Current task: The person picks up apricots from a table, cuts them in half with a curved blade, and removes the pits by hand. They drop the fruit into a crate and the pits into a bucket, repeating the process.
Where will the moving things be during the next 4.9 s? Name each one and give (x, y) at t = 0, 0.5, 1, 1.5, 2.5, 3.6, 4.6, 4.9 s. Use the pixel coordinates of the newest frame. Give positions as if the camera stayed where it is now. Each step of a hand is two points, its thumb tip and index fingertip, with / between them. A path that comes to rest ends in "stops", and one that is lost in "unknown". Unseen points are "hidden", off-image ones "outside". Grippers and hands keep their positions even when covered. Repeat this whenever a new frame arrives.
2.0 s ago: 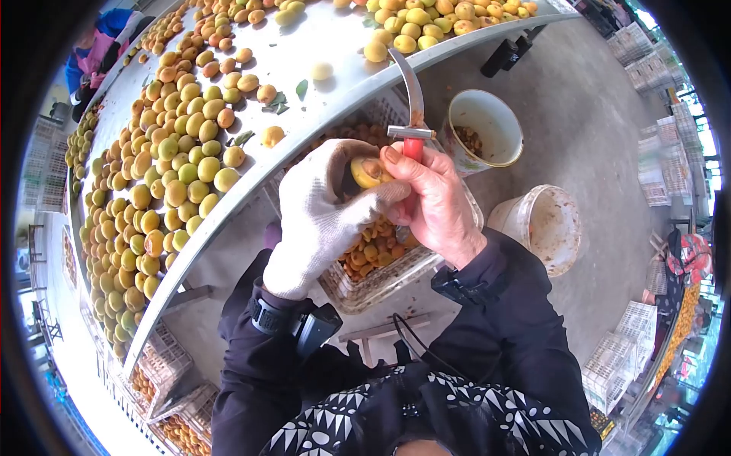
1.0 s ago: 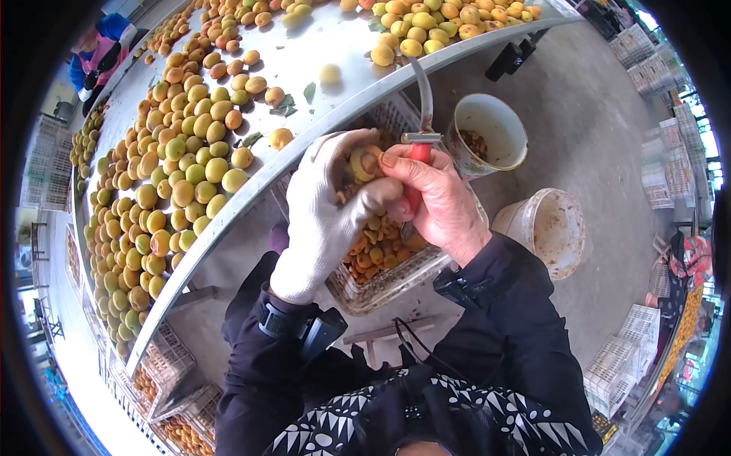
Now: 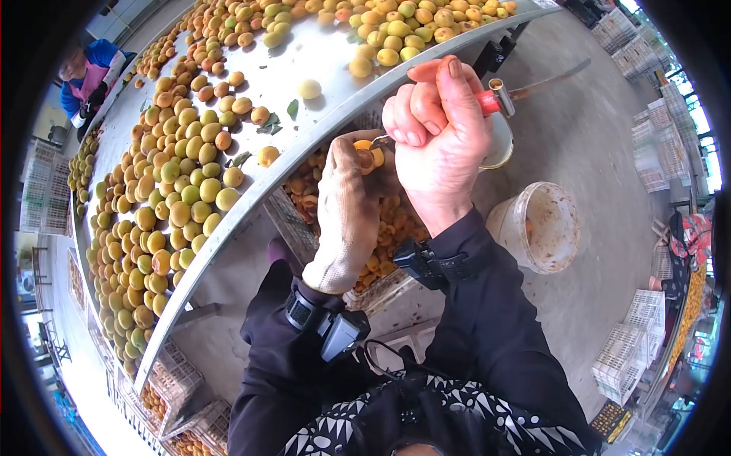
curved knife with red handle: (498, 99) (486, 103) (470, 109) (474, 106) (485, 107) (485, 108) (459, 110) (457, 112)
apricot half: (367, 155) (361, 149) (359, 149) (367, 159) (348, 147) (361, 149) (357, 162) (355, 163)
left hand: (342, 144)/(371, 139) (354, 140)/(366, 128) (325, 131)/(367, 128) (335, 136)/(372, 134) (313, 130)/(358, 129) (324, 135)/(359, 131) (327, 136)/(362, 145) (328, 142)/(362, 150)
right hand: (457, 64)/(429, 81) (449, 73)/(420, 82) (432, 79)/(415, 93) (434, 81)/(414, 94) (451, 75)/(423, 91) (437, 78)/(417, 97) (422, 84)/(407, 109) (423, 87)/(408, 114)

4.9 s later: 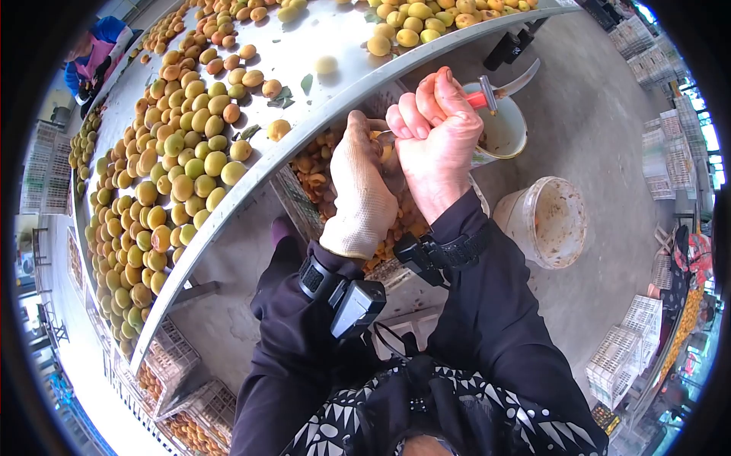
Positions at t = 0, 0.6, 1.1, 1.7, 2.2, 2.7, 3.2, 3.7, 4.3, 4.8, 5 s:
curved knife with red handle: (487, 96) (513, 78) (372, 212) (514, 99) (444, 105) (404, 111) (395, 120) (390, 120) (393, 119) stops
apricot half: (373, 140) (359, 128) (368, 156) hidden hidden hidden hidden hidden hidden hidden hidden
left hand: (346, 116)/(381, 127) (332, 96)/(377, 116) (356, 124)/(383, 143) (363, 133)/(335, 130) (388, 147)/(380, 139) (304, 116)/(293, 113) (201, 137)/(189, 141) (177, 188)/(171, 175) (147, 193)/(137, 183) (101, 192)/(105, 171) (100, 192)/(109, 167)
right hand: (453, 66)/(435, 92) (476, 56)/(458, 66) (375, 194)/(377, 182) (507, 106)/(516, 108) (431, 114)/(435, 118) (378, 130)/(379, 129) (371, 142)/(368, 141) (364, 142)/(362, 141) (368, 142)/(365, 142) stops

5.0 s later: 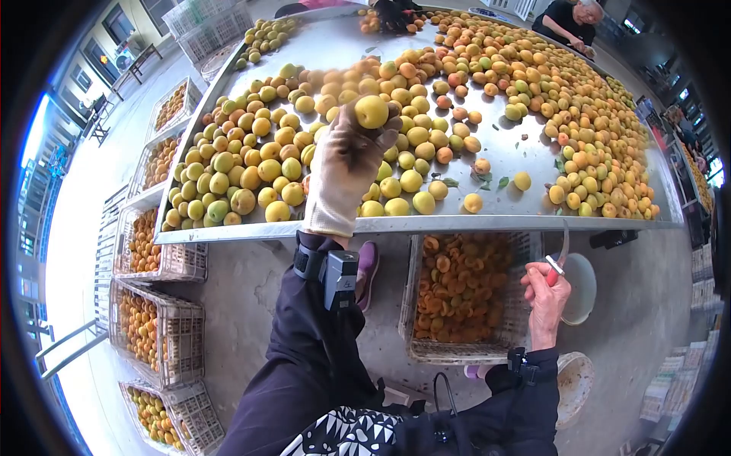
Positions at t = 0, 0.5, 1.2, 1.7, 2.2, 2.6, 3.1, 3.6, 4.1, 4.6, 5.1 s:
curved knife with red handle: (555, 267) (545, 256) (531, 276) (527, 276) (525, 274) (519, 270) (508, 261) (515, 260) (525, 264) stops
yellow-green apricot: (371, 112) (496, 191) (538, 223) (535, 221) (536, 224) (532, 225) (516, 220) (524, 221) (532, 227) stops
left hand: (345, 108)/(368, 101) (474, 173)/(493, 164) (539, 223)/(528, 202) (535, 223)/(524, 201) (538, 228)/(526, 205) (532, 230)/(521, 205) (512, 203)/(515, 204) (533, 214)/(526, 207) (533, 208)/(532, 222) (529, 213)/(524, 218) (530, 213)/(527, 229)
right hand: (532, 267)/(530, 267) (542, 263)/(527, 264) (521, 283)/(530, 276) (517, 283)/(527, 277) (514, 280)/(525, 277) (509, 275)/(520, 275) (500, 270)/(511, 270) (506, 268)/(518, 272) (514, 273)/(527, 276) stops

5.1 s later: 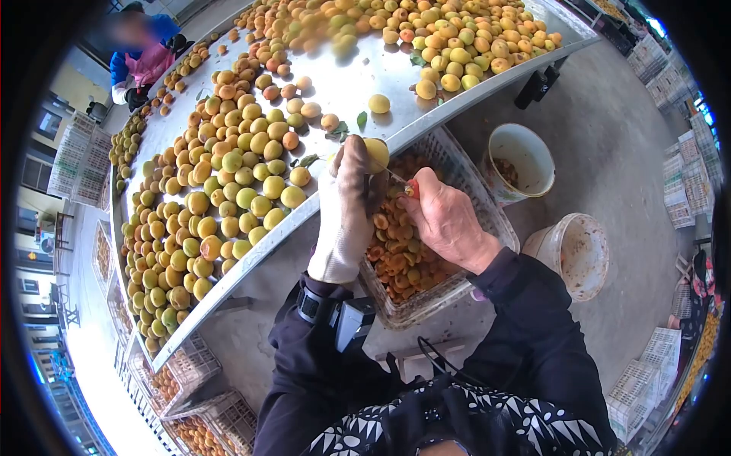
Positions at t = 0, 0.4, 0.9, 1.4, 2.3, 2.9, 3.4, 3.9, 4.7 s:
curved knife with red handle: (405, 185) (404, 185) (407, 191) (398, 195) (439, 145) (426, 160) (490, 131) (500, 130) (493, 130)
yellow-green apricot: (371, 155) (373, 156) (378, 160) (375, 165) hidden hidden (421, 179) (410, 173) (402, 173)
left hand: (350, 144)/(375, 156) (368, 143)/(375, 140) (353, 143)/(379, 160) (336, 143)/(365, 151) (413, 148)/(422, 153) (403, 156)/(424, 162) (401, 151)/(442, 172) (386, 148)/(429, 162) (372, 147)/(418, 159)
right hand: (405, 197)/(421, 192) (403, 201)/(420, 195) (407, 204)/(423, 201) (394, 203)/(409, 200) (422, 143)/(431, 165) (410, 161)/(429, 171) (479, 128)/(466, 146) (484, 134)/(474, 141) (464, 137)/(471, 146)

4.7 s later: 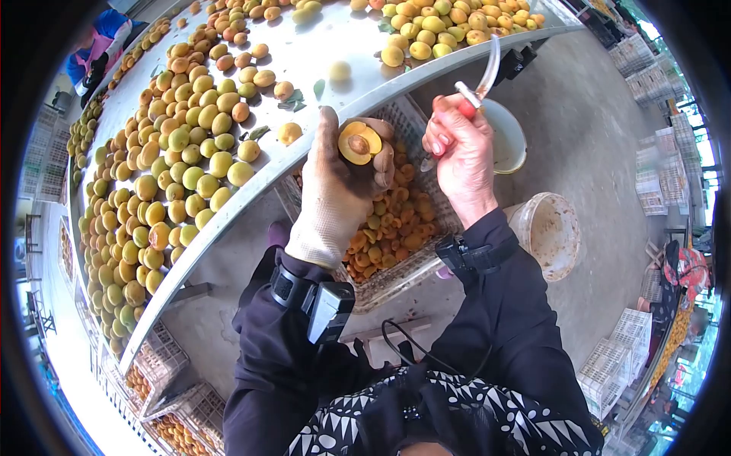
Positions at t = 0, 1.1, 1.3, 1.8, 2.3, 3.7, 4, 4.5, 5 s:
curved knife with red handle: (469, 97) (485, 121) (475, 127) (486, 116) (488, 120) (391, 191) (506, 114) (478, 109) (413, 123)
yellow-green apricot: (360, 142) (371, 146) (368, 148) (377, 152) (386, 156) hidden hidden hidden hidden
left hand: (325, 112)/(380, 127) (348, 125)/(378, 139) (345, 127)/(374, 141) (356, 125)/(376, 146) (374, 126)/(387, 146) (406, 191)/(383, 148) (358, 136)/(372, 144) (382, 136)/(382, 141) (184, 142)/(173, 139)
right hand: (435, 102)/(442, 113) (453, 85)/(443, 143) (439, 93)/(429, 142) (465, 86)/(452, 140) (477, 91)/(466, 141) (392, 188)/(404, 178) (490, 112)/(495, 110) (464, 117)/(465, 119) (392, 136)/(393, 136)

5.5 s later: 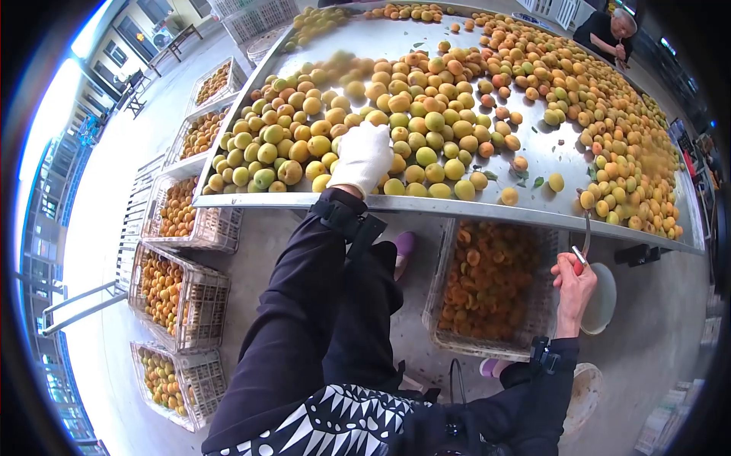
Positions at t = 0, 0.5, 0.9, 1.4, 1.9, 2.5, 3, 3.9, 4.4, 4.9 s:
curved knife with red handle: (580, 258) (576, 257) (570, 254) (569, 255) (593, 263) (595, 263) (584, 268) (555, 277) (552, 275) (545, 274)
yellow-orange apricot: hidden hidden hidden (407, 100) (571, 252) (574, 253) (569, 245) (566, 234) (564, 234) (559, 234)
left hand: (387, 145)/(379, 135) (333, 103)/(320, 101) (344, 109)/(327, 109) (397, 91)/(409, 85) (576, 257)/(567, 229) (577, 270)/(572, 238) (574, 262)/(566, 221) (571, 248)/(564, 212) (569, 249)/(562, 212) (564, 240)/(557, 212)
right hand: (563, 256)/(560, 257) (561, 255)/(559, 256) (556, 251)/(554, 253) (547, 255)/(543, 255) (586, 261)/(569, 251) (593, 267)/(577, 266) (576, 273)/(569, 271) (548, 282)/(553, 279) (545, 281)/(551, 281) (539, 278)/(539, 282)

